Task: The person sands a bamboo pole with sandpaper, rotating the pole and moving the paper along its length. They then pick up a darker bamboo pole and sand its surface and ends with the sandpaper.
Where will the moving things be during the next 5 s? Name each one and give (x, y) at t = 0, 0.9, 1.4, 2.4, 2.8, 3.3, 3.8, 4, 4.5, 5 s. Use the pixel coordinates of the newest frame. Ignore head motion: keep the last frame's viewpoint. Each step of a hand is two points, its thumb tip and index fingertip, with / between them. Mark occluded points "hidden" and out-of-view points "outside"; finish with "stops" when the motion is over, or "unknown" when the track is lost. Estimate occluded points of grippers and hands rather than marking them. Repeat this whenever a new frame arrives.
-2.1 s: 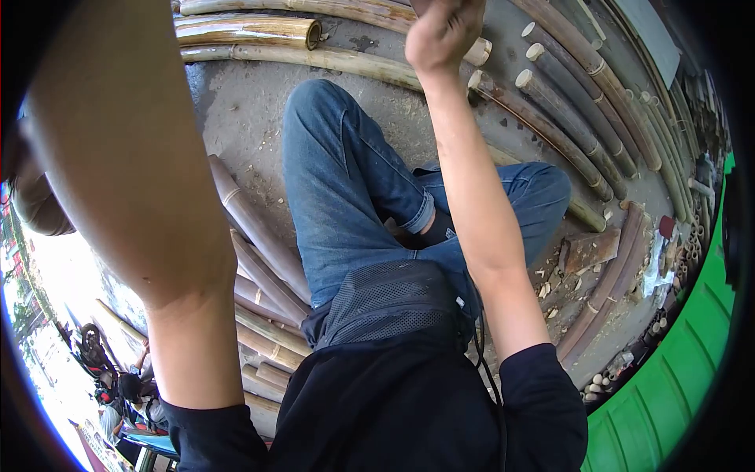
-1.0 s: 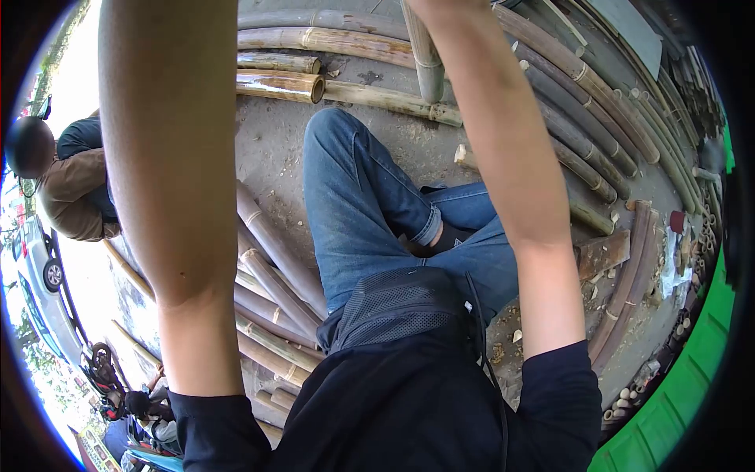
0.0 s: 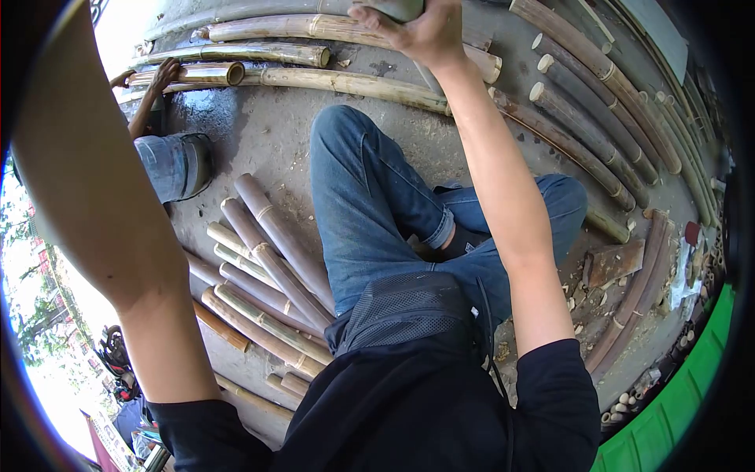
green bamboo pole: (401, 9) outside outside outside outside (366, 0) outside outside (376, 1) outside
piece of sandpaper: (395, 9) (433, 49) (439, 67) (438, 62) (423, 41) (438, 94) (419, 57) (406, 35) (441, 94) (456, 104)
right hand: (367, 6)/outside (402, 56)/(423, 35) (413, 64)/(435, 49) (405, 54)/(445, 28) (389, 36)/(428, 9) (416, 89)/(429, 72) unknown

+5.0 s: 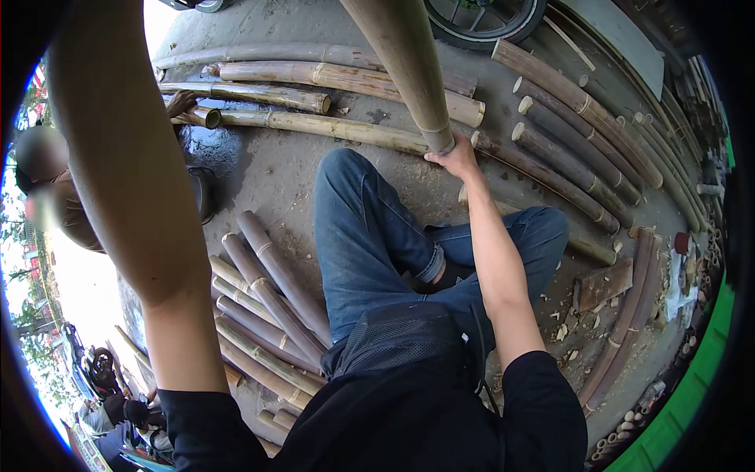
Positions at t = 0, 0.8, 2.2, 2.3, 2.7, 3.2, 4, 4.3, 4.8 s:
green bamboo pole: (403, 47) hidden hidden (408, 13) (427, 42) (386, 35) outside (479, 27) (444, 12)
piece of sandpaper: (444, 147) hidden hidden (407, 15) (443, 96) (438, 113) (441, 104) (446, 107) (453, 111)

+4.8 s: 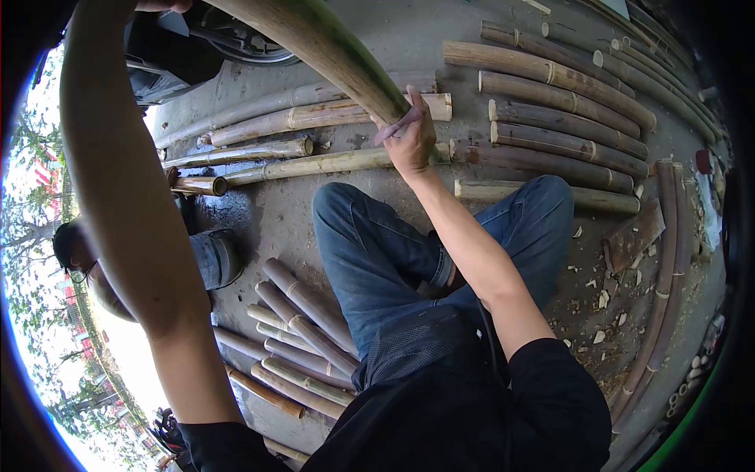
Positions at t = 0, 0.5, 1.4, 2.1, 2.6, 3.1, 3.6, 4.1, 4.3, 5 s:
green bamboo pole: (324, 45) (327, 45) (378, 5) (488, 13) (350, 33) (313, 29) (284, 72) (329, 80) (295, 84) (331, 78)
piece of sandpaper: (401, 120) (362, 92) (305, 30) (385, 95) (414, 124) (291, 62) (419, 135) (226, 73) (355, 109) (437, 123)
left hand: outside outside outside outside outside outside (160, 20)/outside (156, 19)/outside (175, 22)/(178, 43) (380, 113)/(344, 71)
right hand: (378, 121)/(411, 87) (347, 99)/(378, 55) (298, 61)/outside unknown

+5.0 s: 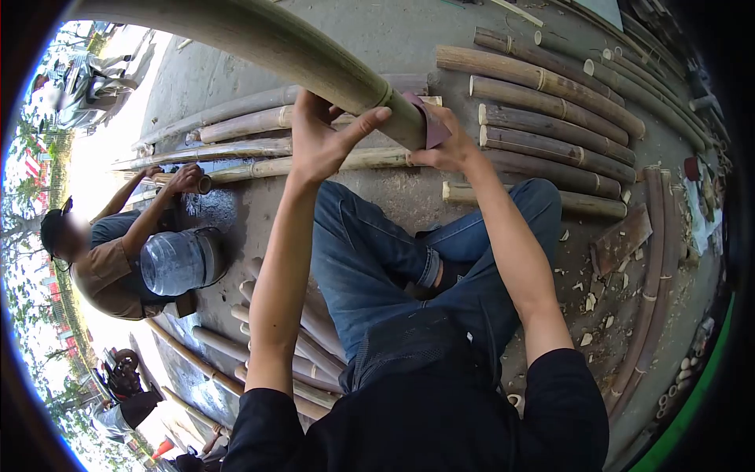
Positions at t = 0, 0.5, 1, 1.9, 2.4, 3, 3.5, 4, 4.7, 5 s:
green bamboo pole: (330, 68) (206, 248) outside (120, 330) (215, 356) (287, 354) (305, 402) stops
dark brown bamboo pole: (545, 170) (545, 170) (545, 170) (545, 170) (545, 170) (541, 169) (556, 47) (441, 22) (330, 85) (299, 142)
piece of sandpaper: (429, 122) (393, 172) (406, 177) (442, 133) (493, 138) (465, 156) (601, 45) (513, 12) (397, 87) (482, 129)
right hand: (413, 155)/(400, 110) (387, 205)/(364, 160) (404, 241)/(367, 190) (431, 154)/(435, 105) (500, 148)/(497, 127) (475, 170)/(466, 145) (519, 43)/(555, 1) (390, 29)/outside (345, 136)/(358, 64) (431, 139)/(456, 89)

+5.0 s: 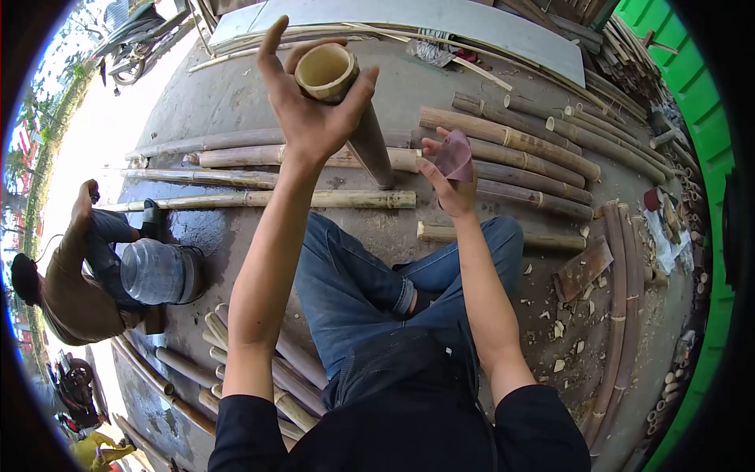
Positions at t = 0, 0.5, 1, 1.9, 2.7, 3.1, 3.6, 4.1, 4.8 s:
dark brown bamboo pole: (360, 124) (398, 114) (407, 116) (460, 91) (442, 143) (425, 135) (461, 110) (474, 109) (467, 73)
piece of sandpaper: (454, 157) (472, 178) (464, 185) (379, 67) (448, 132) (427, 116) (396, 143) (359, 94) (383, 115)
left hand: (365, 66)/(273, 17) (394, 77)/(324, 22) (401, 65)/(367, 27) (335, 48)/(350, 41) outside/(430, 27) (357, 16)/(380, 22) (247, 22)/(300, 2) (240, 28)/(302, 3) outside
right hand: (418, 162)/(438, 130) (445, 182)/(460, 156) (435, 189)/(454, 159) (367, 85)/(378, 43) (442, 122)/(405, 93) (425, 105)/(385, 82) (389, 145)/(384, 119) (372, 124)/(341, 57) (364, 122)/(401, 77)

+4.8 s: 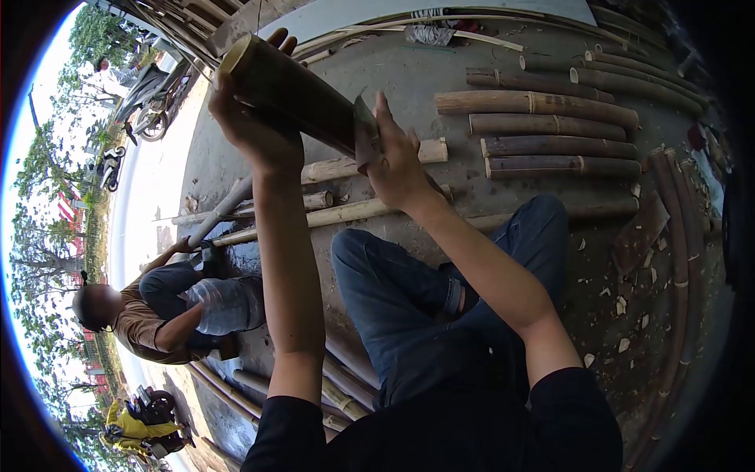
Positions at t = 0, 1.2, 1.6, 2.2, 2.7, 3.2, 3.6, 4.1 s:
dark brown bamboo pole: (336, 120) (319, 124) (313, 128) (331, 139) (340, 144) (354, 157) (329, 173) (329, 183)
piece of sandpaper: (366, 135) (332, 130) (322, 130) (323, 142) (324, 140) (309, 140) (422, 191) (425, 191)
left hand: (209, 80)/(258, 34) (206, 94)/(265, 40) (195, 112)/(246, 51) (184, 121)/(232, 58) (182, 118)/(222, 66) (175, 133)/(211, 86) (165, 177)/(190, 135) (165, 200)/(191, 160)
right hand: (350, 147)/(371, 89) (311, 132)/(315, 64) (305, 142)/(312, 71) (306, 149)/(306, 88) (324, 156)/(331, 109) (319, 153)/(316, 118) (421, 183)/(419, 171) (420, 187)/(421, 172)

